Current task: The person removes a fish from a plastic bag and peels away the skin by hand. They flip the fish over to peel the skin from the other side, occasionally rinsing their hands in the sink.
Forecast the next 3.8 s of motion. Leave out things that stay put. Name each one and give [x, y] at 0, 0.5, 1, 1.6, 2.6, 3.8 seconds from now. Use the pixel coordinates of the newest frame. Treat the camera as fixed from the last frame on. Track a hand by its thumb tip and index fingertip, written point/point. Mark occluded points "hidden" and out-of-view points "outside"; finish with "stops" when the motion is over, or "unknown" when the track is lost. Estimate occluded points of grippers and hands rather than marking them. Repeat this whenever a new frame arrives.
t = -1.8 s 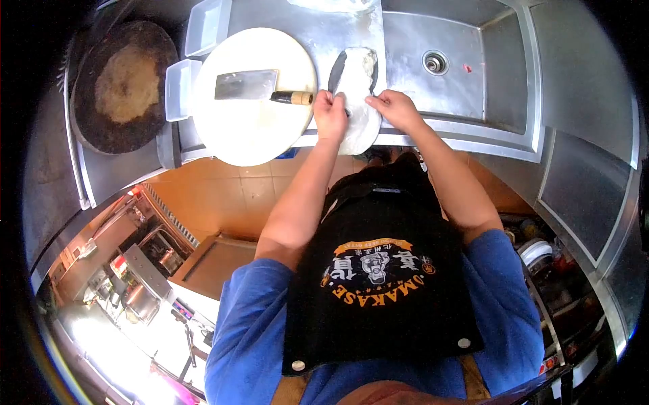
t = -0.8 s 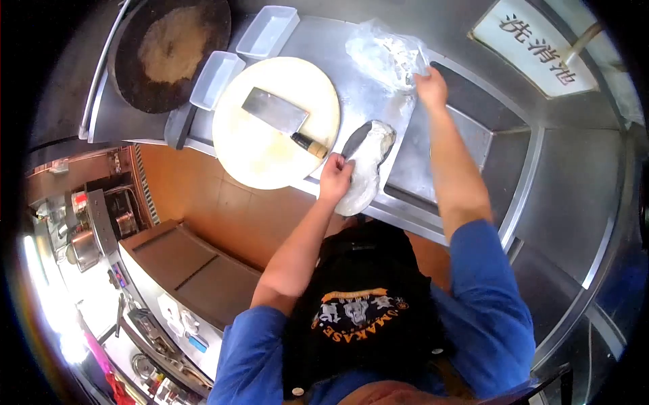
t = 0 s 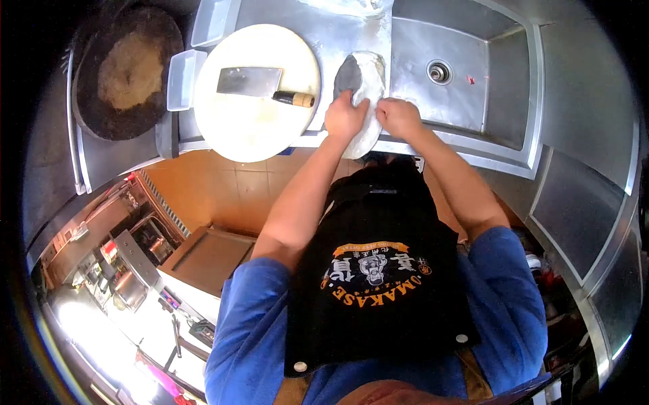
left hand: [368, 102]/[351, 102] [348, 95]/[345, 102] [347, 99]/[344, 103] [351, 99]/[345, 103] [353, 100]/[340, 96] [370, 87]/[351, 75]
right hand: [379, 109]/[386, 112] [375, 116]/[379, 117] [408, 96]/[410, 96] [375, 104]/[381, 103] [398, 80]/[396, 78] outside

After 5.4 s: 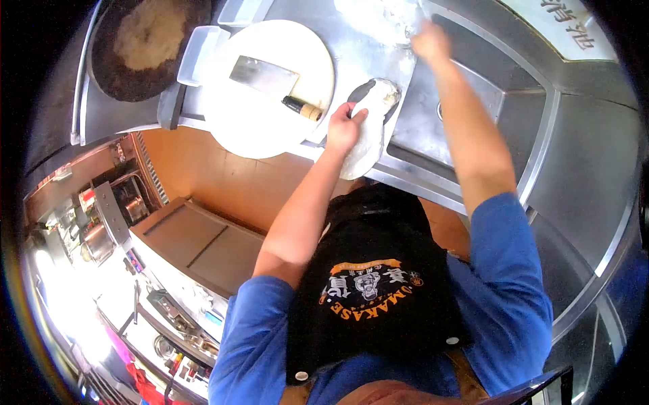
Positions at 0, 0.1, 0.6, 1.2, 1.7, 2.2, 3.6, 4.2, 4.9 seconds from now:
left hand: [365, 112]/[362, 112] [369, 111]/[364, 108] [388, 96]/[383, 96] [383, 102]/[379, 104] [365, 89]/[366, 93] [363, 89]/[363, 91] [380, 105]/[374, 109] [368, 106]/[362, 108] [373, 111]/[367, 114]
right hand: [416, 33]/[425, 26] [396, 67]/[398, 64] [389, 102]/[392, 101] [391, 106]/[395, 107] [441, 107]/[439, 109] [415, 53]/[417, 42] [388, 106]/[389, 109] [398, 94]/[395, 99] [438, 78]/[441, 82]

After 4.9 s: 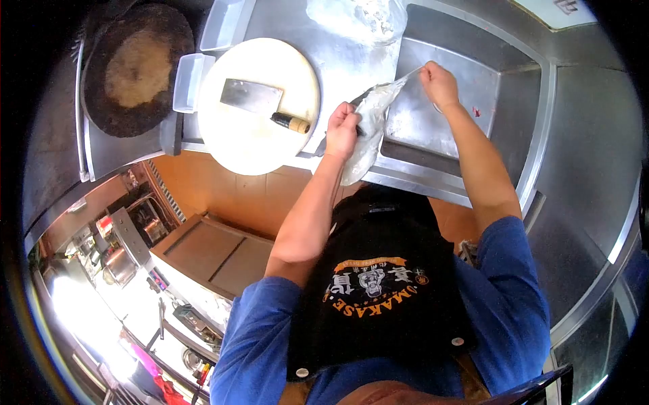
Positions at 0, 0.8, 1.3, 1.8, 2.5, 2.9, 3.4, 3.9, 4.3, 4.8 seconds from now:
left hand: [358, 116]/[352, 120] [347, 113]/[343, 118] [354, 112]/[350, 119] [352, 115]/[345, 118] [347, 110]/[347, 110] [372, 100]/[367, 99] [369, 104]/[361, 98] [372, 106]/[367, 93] [374, 102]/[362, 95] [372, 111]/[366, 102]
right hand: [423, 71]/[427, 73] [391, 11]/[396, 2] [373, 115]/[379, 113] [375, 109]/[377, 108] [390, 90]/[388, 92] [390, 79]/[392, 79] [410, 75]/[405, 75] [389, 77]/[390, 76] [392, 80]/[386, 78] [405, 40]/[406, 39]

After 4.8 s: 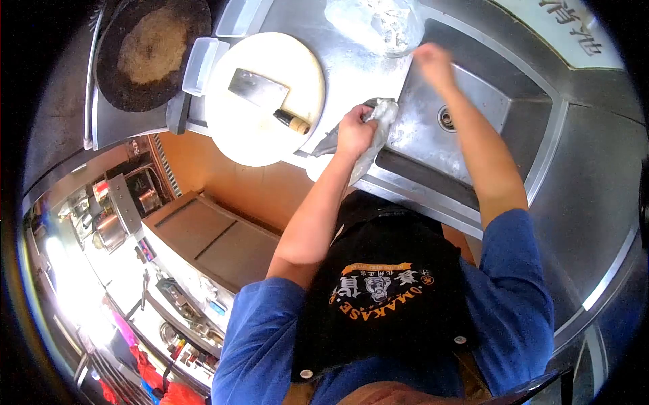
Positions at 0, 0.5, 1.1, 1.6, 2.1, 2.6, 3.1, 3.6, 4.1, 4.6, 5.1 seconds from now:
left hand: [373, 122]/[368, 112] [373, 106]/[368, 107] [375, 111]/[369, 109] [366, 108]/[365, 97] [368, 119]/[367, 106] [363, 119]/[362, 104] [357, 118]/[354, 104] [359, 119]/[360, 106] [350, 124]/[347, 110] [342, 120]/[344, 108] [348, 123]/[350, 111]
right hand: [418, 55]/[419, 54] [409, 14]/[417, 2] [385, 104]/[391, 103] [388, 94]/[385, 88] [406, 85]/[409, 84] [382, 109]/[382, 105] [437, 75]/[435, 75] [386, 114]/[390, 111] [465, 72]/[466, 72] [460, 5]/[463, 6] [390, 105]/[397, 105]

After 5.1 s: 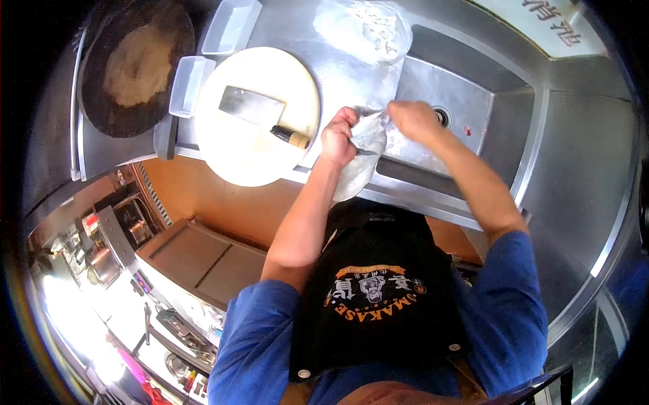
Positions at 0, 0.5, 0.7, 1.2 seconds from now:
left hand: [350, 134]/[352, 121] [375, 127]/[369, 120] [364, 120]/[357, 111] [365, 125]/[356, 110]
right hand: [388, 112]/[394, 112] [389, 101]/[391, 116] [466, 65]/[465, 62] [420, 18]/[426, 12]

